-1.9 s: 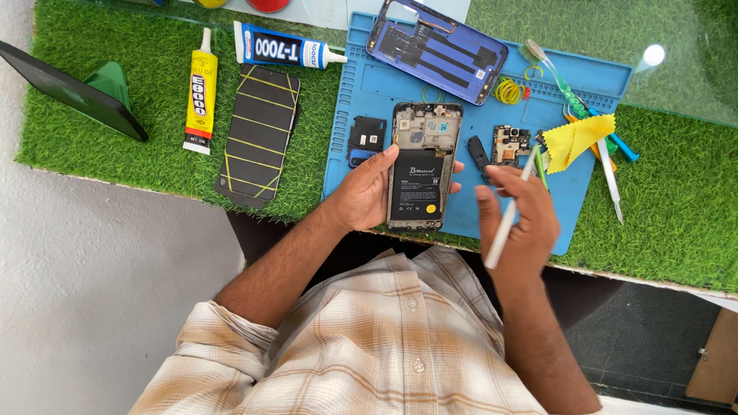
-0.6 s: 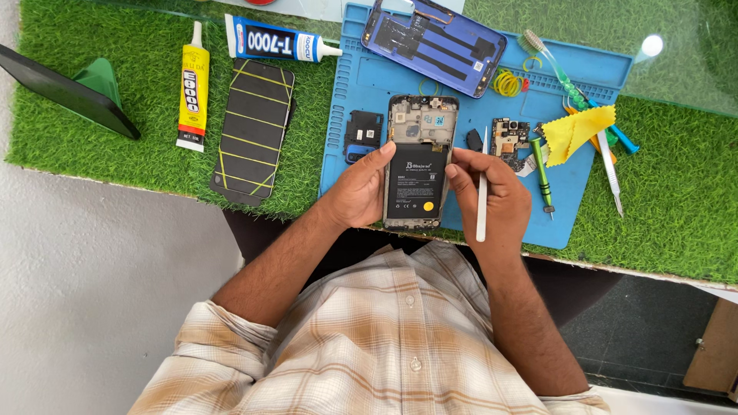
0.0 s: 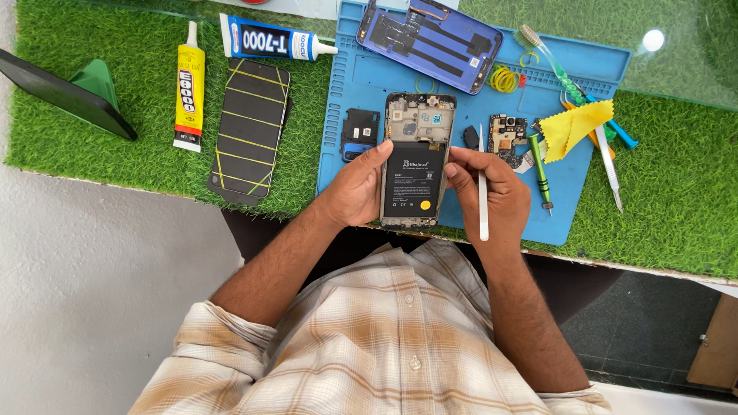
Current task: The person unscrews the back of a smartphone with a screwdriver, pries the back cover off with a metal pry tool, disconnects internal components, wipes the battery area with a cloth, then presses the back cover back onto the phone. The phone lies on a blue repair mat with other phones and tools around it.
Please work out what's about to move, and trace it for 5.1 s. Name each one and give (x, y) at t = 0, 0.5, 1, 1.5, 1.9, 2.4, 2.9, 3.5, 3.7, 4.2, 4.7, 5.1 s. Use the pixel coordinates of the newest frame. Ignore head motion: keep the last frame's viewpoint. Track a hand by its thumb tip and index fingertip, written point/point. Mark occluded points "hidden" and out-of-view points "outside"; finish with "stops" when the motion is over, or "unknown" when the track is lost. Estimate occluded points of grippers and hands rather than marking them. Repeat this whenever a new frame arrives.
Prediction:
opened smartphone with exposed battery: (416, 159) (415, 159) (417, 159) (416, 161) (415, 159) (412, 148) (409, 144) (414, 146) (411, 145) (404, 144) (409, 152) (418, 157)
silver metal tweezers: (482, 183) (472, 186) (466, 196) (519, 196) (504, 206) (495, 198) (493, 193) (496, 194) (495, 194) (489, 196) stops
left hand: (389, 141)/(431, 144) (405, 174)/(426, 140) (393, 150)/(436, 147) (387, 140)/(440, 138) (386, 138)/(439, 137) (385, 123)/(440, 126) (385, 115)/(441, 117) (389, 118)/(444, 119) (387, 118)/(443, 120) (382, 117)/(434, 117) (387, 126)/(435, 126) (397, 129)/(449, 130)
right hand: (448, 166)/(453, 151) (428, 191)/(451, 148) (436, 190)/(454, 152) (482, 181)/(495, 166) (478, 186)/(481, 181) (473, 173)/(474, 170) (471, 169)/(472, 166) (475, 168)/(475, 166) (473, 171)/(474, 168) (467, 172)/(467, 169) (466, 177)/(466, 172) (469, 178)/(470, 174)

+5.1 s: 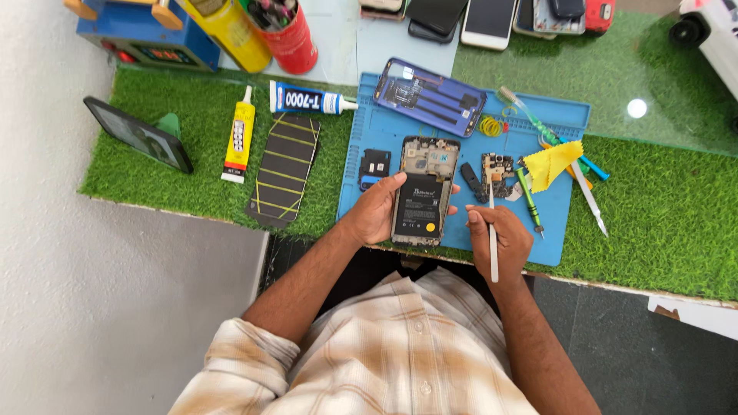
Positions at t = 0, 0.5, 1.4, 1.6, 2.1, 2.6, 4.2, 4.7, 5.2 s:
opened smartphone with exposed battery: (424, 191) (420, 199) (422, 201) (423, 196) (427, 197) (439, 146) (434, 187) (436, 182) (431, 186)
silver metal tweezers: (492, 231) (483, 235) (497, 238) (475, 305) (505, 187) (486, 173) (470, 214) (472, 210) (468, 214)
left hand: (406, 167)/(451, 170) (403, 173)/(447, 176) (403, 176)/(445, 180) (404, 174)/(447, 176) (409, 175)/(449, 175) (422, 132)/(438, 124) (379, 213)/(378, 157) outside/(406, 377) (372, 377)/(425, 297)
right hand: (470, 211)/(472, 208) (461, 219)/(463, 215) (476, 236)/(472, 216) (471, 323)/(425, 289) (465, 186)/(471, 158) (451, 168)/(467, 135) (440, 203)/(451, 174) (440, 199)/(456, 168) (442, 206)/(458, 177)

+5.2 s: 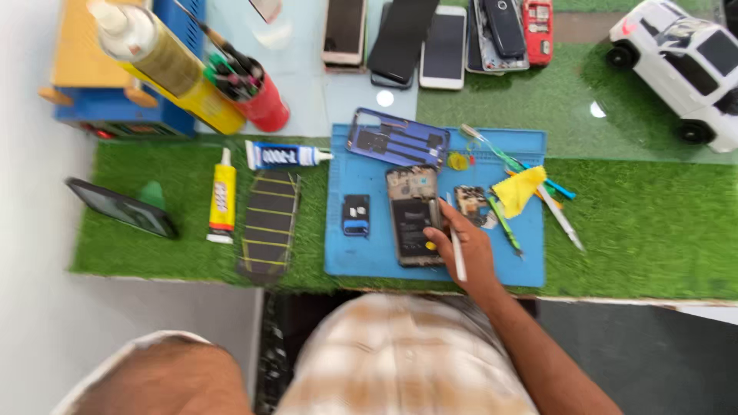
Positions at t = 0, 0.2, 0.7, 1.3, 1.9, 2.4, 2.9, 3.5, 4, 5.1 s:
opened smartphone with exposed battery: (415, 216) (415, 218) (415, 214) (407, 211) (419, 208) (411, 203) (412, 207) (408, 211) (419, 211) (308, 238)
silver metal tweezers: (454, 239) (454, 239) (454, 237) (446, 235) (465, 243) (471, 223) (471, 224) (440, 260) (486, 243) (477, 261)
left hand: outside/(409, 365) (363, 347)/(396, 277) outside/(430, 391) (392, 264)/(391, 215) (411, 217)/(416, 182) (372, 186)/(429, 185) (374, 188)/(433, 188) (392, 213)/(399, 174) (386, 208)/(388, 177) (264, 246)/(326, 214)
right hand: (429, 233)/(439, 203) (426, 231)/(438, 200) (427, 231)/(440, 200) (419, 229)/(431, 196) (442, 222)/(447, 197) (442, 211)/(443, 207) (443, 213)/(445, 209) (416, 262)/(429, 224) (451, 238)/(460, 206) (453, 252)/(448, 235)

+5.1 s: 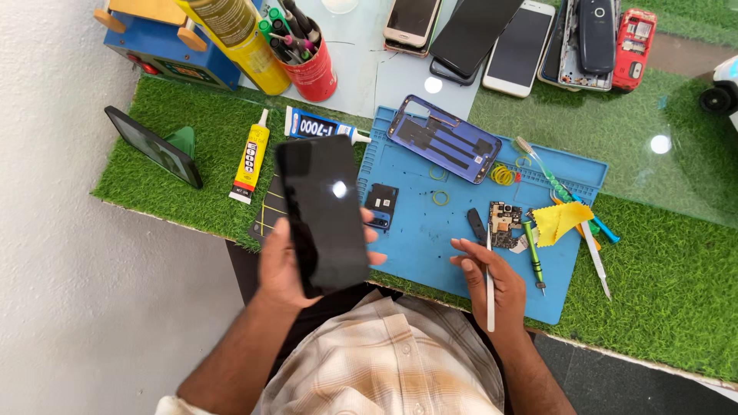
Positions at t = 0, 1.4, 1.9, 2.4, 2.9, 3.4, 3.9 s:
opened smartphone with exposed battery: (323, 216) outside outside outside outside outside outside
left hand: (277, 214)/(346, 195) outside outside outside outside outside outside
right hand: (467, 264)/(466, 245) (454, 259)/(451, 249) (461, 260)/(458, 253) (462, 258)/(460, 252) (459, 259)/(457, 254) stops

